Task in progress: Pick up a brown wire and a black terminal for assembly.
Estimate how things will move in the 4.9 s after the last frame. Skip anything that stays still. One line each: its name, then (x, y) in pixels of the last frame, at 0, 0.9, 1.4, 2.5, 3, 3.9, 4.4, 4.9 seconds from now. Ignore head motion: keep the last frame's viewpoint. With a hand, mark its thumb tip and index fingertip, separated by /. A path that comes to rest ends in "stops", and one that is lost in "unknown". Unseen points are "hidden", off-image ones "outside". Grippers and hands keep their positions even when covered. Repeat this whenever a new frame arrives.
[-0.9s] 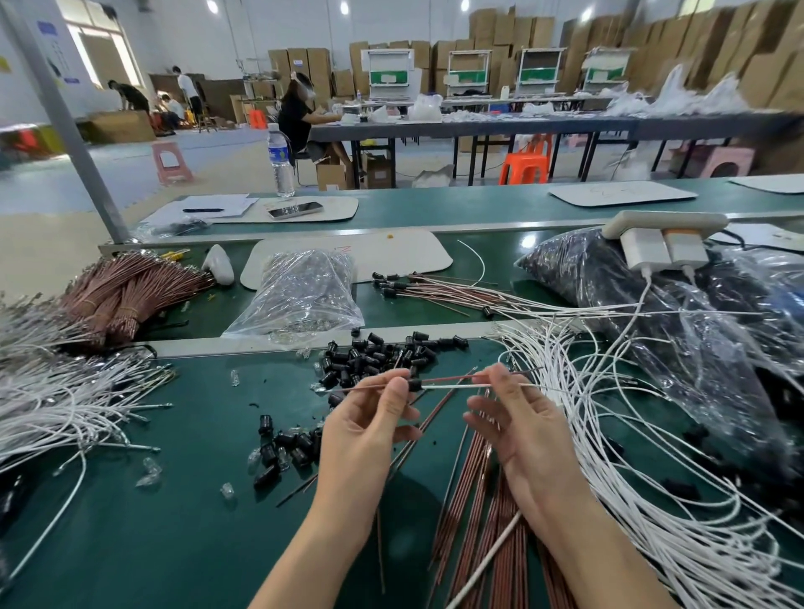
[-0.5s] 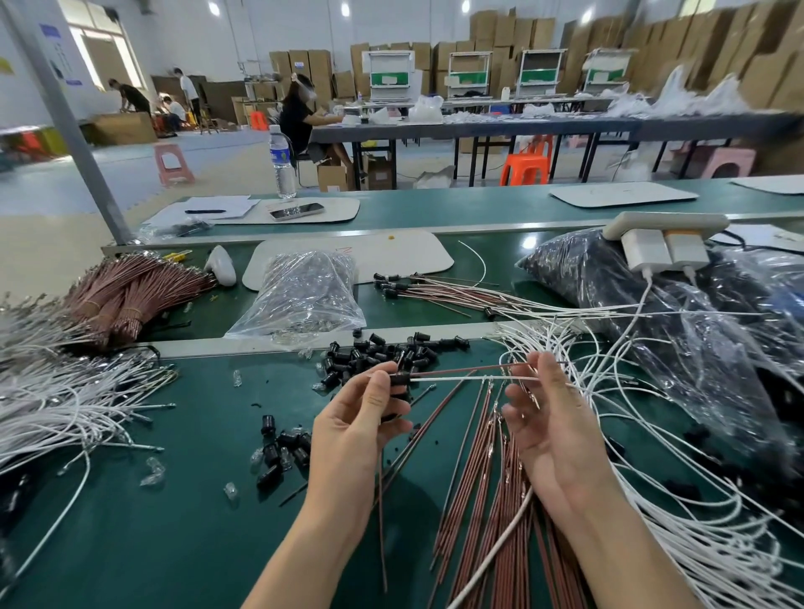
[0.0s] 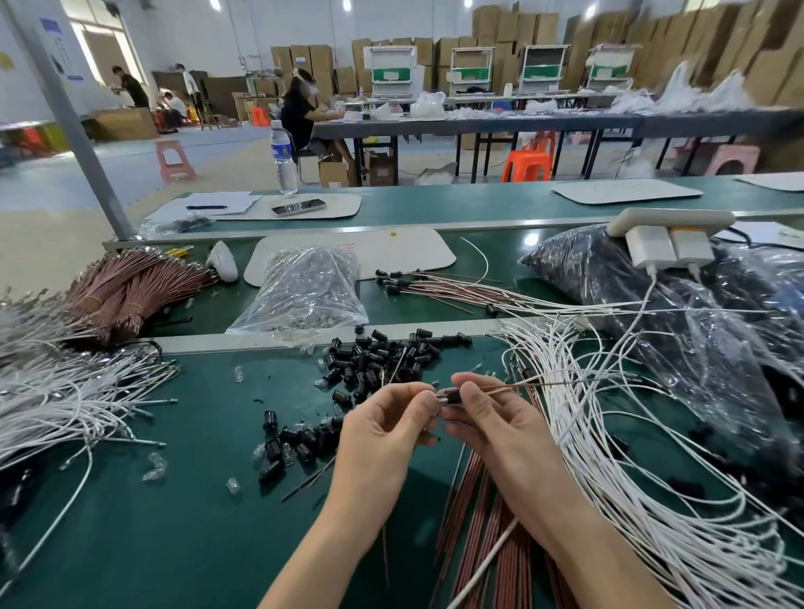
black terminal housing: (450, 396) (470, 395) (468, 390) (468, 389) (468, 389) (489, 387) (491, 384) (484, 385)
brown and white wire pair: (518, 385) (530, 386) (527, 373) (523, 371) (523, 369) (543, 375) stops
small clear plastic insert: hidden hidden hidden hidden hidden hidden (422, 424) (444, 403)
left hand: (431, 397)/(438, 394) (450, 405)/(447, 395) (433, 399)/(441, 411) (431, 403)/(441, 414) (438, 409)/(443, 420) (353, 395)/(359, 394) (425, 396)/(441, 382) (438, 414)/(439, 400)
right hand: (465, 390)/(449, 378) (458, 393)/(443, 385) (452, 399)/(452, 373) (452, 397)/(455, 375) (449, 402)/(454, 377) (470, 398)/(470, 376) (469, 392)/(475, 372) (463, 391)/(468, 373)

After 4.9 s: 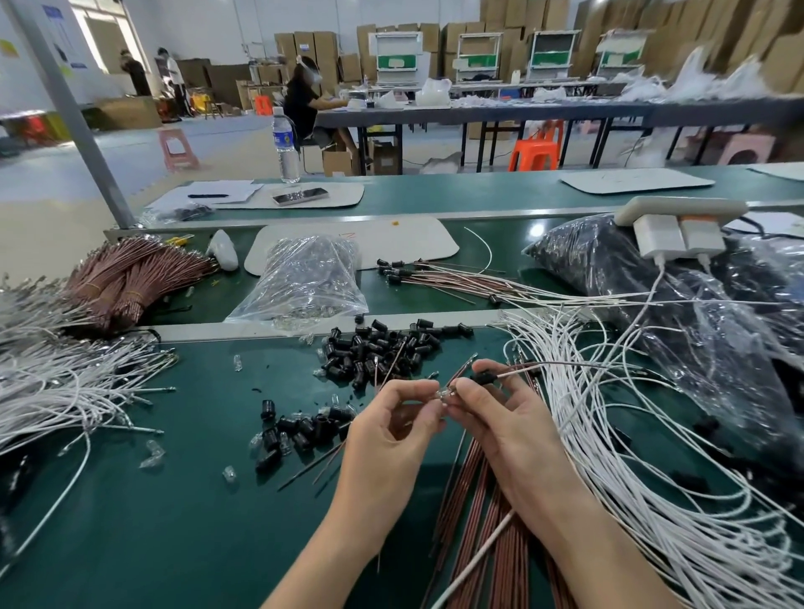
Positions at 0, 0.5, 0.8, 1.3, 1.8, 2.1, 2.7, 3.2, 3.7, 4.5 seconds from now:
black terminal housing: (484, 377) (486, 378) (487, 379) (486, 379) (488, 382) (482, 384) (473, 388) (465, 380) (441, 392) (406, 403)
brown and white wire pair: (540, 365) (541, 367) (542, 370) (540, 372) (543, 376) (538, 377) (534, 382) (524, 374) (520, 374) (490, 394)
left hand: (437, 405)/(438, 391) (438, 412)/(441, 396) (440, 411)/(443, 395) (439, 407)/(441, 391) (438, 410)/(440, 393) (436, 407)/(443, 387) (442, 408)/(442, 396) (434, 400)/(437, 384) (429, 406)/(432, 389) (422, 396)/(421, 406)
right hand: (463, 382)/(468, 364) (464, 386)/(470, 367) (464, 387)/(473, 368) (464, 388)/(470, 366) (463, 389)/(474, 372) (457, 393)/(468, 374) (451, 396)/(456, 379) (466, 380)/(448, 370) (455, 388)/(428, 379) (452, 392)/(431, 395)

